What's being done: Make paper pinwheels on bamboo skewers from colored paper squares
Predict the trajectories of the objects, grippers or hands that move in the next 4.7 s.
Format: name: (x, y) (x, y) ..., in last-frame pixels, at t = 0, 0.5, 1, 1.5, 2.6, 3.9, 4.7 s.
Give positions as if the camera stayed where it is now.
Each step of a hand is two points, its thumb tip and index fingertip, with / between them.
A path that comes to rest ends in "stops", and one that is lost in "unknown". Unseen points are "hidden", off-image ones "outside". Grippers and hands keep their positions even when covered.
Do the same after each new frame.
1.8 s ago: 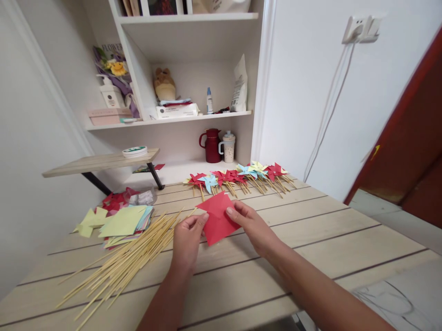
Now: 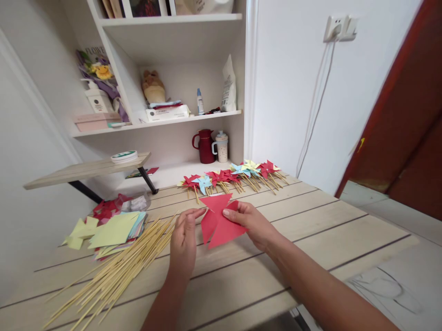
red paper square with diagonal cuts: (220, 220) (219, 222) (217, 226) (214, 231) (222, 224) (218, 222) (216, 226)
left hand: (193, 213)/(203, 212) (203, 217)/(215, 220) (213, 223)/(214, 232) (210, 222)/(204, 241) (208, 226)/(213, 219) (213, 223)/(217, 240) (199, 215)/(210, 234)
right hand: (222, 212)/(221, 217) (220, 215)/(221, 218) (218, 219)/(218, 223) (214, 225)/(214, 232) (218, 219)/(220, 222) (219, 222)/(218, 225) (218, 225)/(219, 226)

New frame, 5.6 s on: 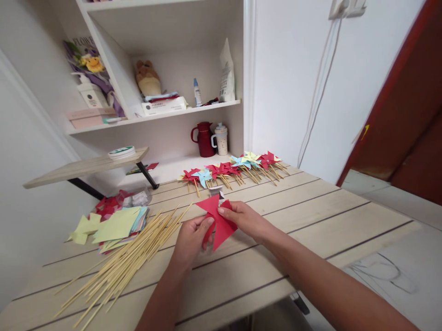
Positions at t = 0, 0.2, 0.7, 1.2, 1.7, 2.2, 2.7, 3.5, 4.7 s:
red paper square with diagonal cuts: (218, 219) (216, 218) (221, 222) (215, 223) (206, 213) (210, 216) (210, 210) (212, 217) (215, 215)
left hand: (216, 217)/(212, 238) (211, 214)/(213, 228) (198, 208)/(212, 208) (211, 219)/(214, 214) (204, 213)/(207, 211) (204, 212)/(210, 210) (209, 213)/(213, 214) (218, 219)/(220, 216) (200, 206)/(209, 202)
right hand: (216, 209)/(218, 222) (217, 210)/(217, 220) (218, 208)/(217, 205) (218, 214)/(212, 199) (203, 237)/(212, 222) (218, 213)/(217, 216) (209, 226)/(208, 224) (217, 213)/(218, 219) (221, 204)/(228, 212)

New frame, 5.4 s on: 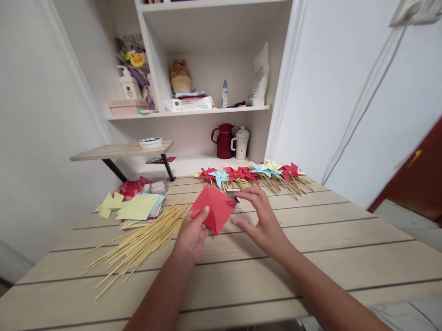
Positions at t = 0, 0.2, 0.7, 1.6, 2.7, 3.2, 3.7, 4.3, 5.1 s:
red paper square with diagonal cuts: (213, 208) (209, 206) (214, 207) (220, 207) (233, 211) (235, 209) (223, 211) (214, 209) (219, 208)
left hand: (213, 207)/(212, 206) (208, 205)/(208, 204) (213, 208)/(215, 206) (229, 215)/(227, 213) (230, 219)/(224, 199) (234, 215)/(233, 210) (223, 211)/(220, 213) (213, 210)/(212, 212) (222, 211)/(221, 213)
right hand: (234, 217)/(234, 196) (233, 222)/(225, 209) (229, 221)/(226, 220) (233, 214)/(233, 219) (234, 214)/(233, 212) (234, 212)/(233, 211) (237, 205)/(235, 201) (232, 221)/(224, 214) (230, 214)/(232, 220)

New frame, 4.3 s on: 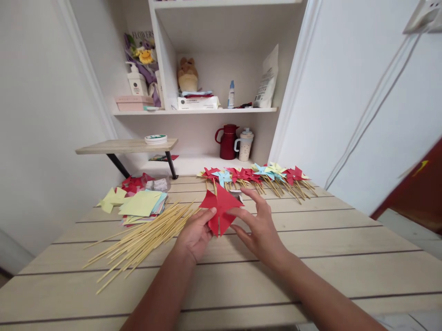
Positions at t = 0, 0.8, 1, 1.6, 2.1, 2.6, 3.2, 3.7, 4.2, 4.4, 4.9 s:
red paper square with diagonal cuts: (219, 209) (224, 208) (225, 208) (224, 207) (227, 209) (220, 204) (222, 207) (223, 208) (228, 209) stops
left hand: (218, 209)/(216, 211) (228, 210)/(226, 213) (228, 211)/(227, 213) (226, 210)/(223, 213) (230, 212)/(229, 213) (221, 207)/(217, 210) (219, 208)/(221, 206) (220, 208)/(221, 206) (230, 212)/(229, 214) (234, 215)/(230, 216) (232, 211)/(228, 215)
right hand: (236, 222)/(229, 214) (236, 215)/(237, 221) (234, 216)/(236, 215) (234, 217)/(232, 213) (235, 215)/(237, 220) (233, 219)/(235, 204) (235, 221)/(230, 218) (234, 224)/(227, 214) (237, 216)/(236, 219) (237, 215)/(238, 219) (235, 218)/(236, 222)

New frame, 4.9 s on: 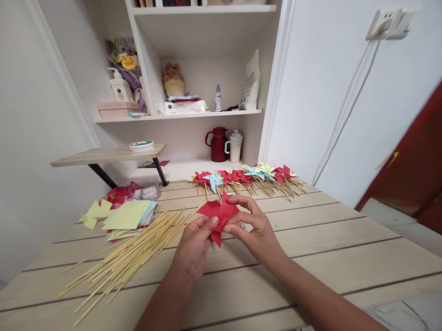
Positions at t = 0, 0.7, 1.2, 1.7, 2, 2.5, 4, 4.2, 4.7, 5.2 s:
red paper square with diagonal cuts: (219, 215) (218, 215) (217, 218) (224, 221) (228, 222) (237, 208) (229, 224) (229, 226) (233, 235) (230, 234)
left hand: (221, 217)/(218, 221) (221, 219)/(218, 220) (217, 221)/(212, 224) (222, 225)/(221, 226) (226, 223)/(223, 221) (221, 211)/(224, 209) (228, 223)/(226, 224) (228, 223)/(227, 227) (233, 236)/(234, 244) (228, 232)/(230, 234)
right hand: (225, 225)/(226, 229) (229, 220)/(234, 228) (232, 217)/(239, 189) (226, 225)/(226, 220) (227, 222)/(235, 233) (237, 207)/(235, 206) (232, 211)/(231, 216) (233, 212)/(230, 216) (229, 216)/(234, 225) (227, 220)/(234, 225)

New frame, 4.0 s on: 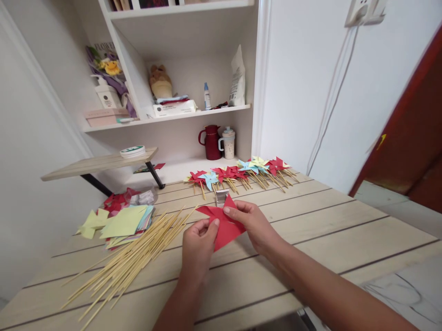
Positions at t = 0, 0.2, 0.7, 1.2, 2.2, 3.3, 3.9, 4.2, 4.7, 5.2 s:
red paper square with diagonal cuts: (222, 222) (223, 223) (227, 231) (224, 230) (219, 231) (218, 202) (212, 207) (204, 205) (199, 202) (203, 201)
left hand: (222, 220)/(220, 222) (222, 221)/(222, 225) (227, 233)/(229, 240) (222, 229)/(225, 230) (217, 229)/(220, 229) (217, 199)/(215, 202) (210, 201)/(207, 205) (203, 201)/(202, 203) (199, 197)/(200, 200) (202, 198)/(205, 203)
right hand: (224, 209)/(224, 213) (224, 209)/(223, 213) (221, 214)/(227, 222) (220, 218)/(228, 222) (216, 227)/(227, 229) (214, 197)/(219, 200) (219, 192)/(220, 203) (212, 208)/(212, 189) (215, 217)/(207, 200) (213, 213)/(210, 216)

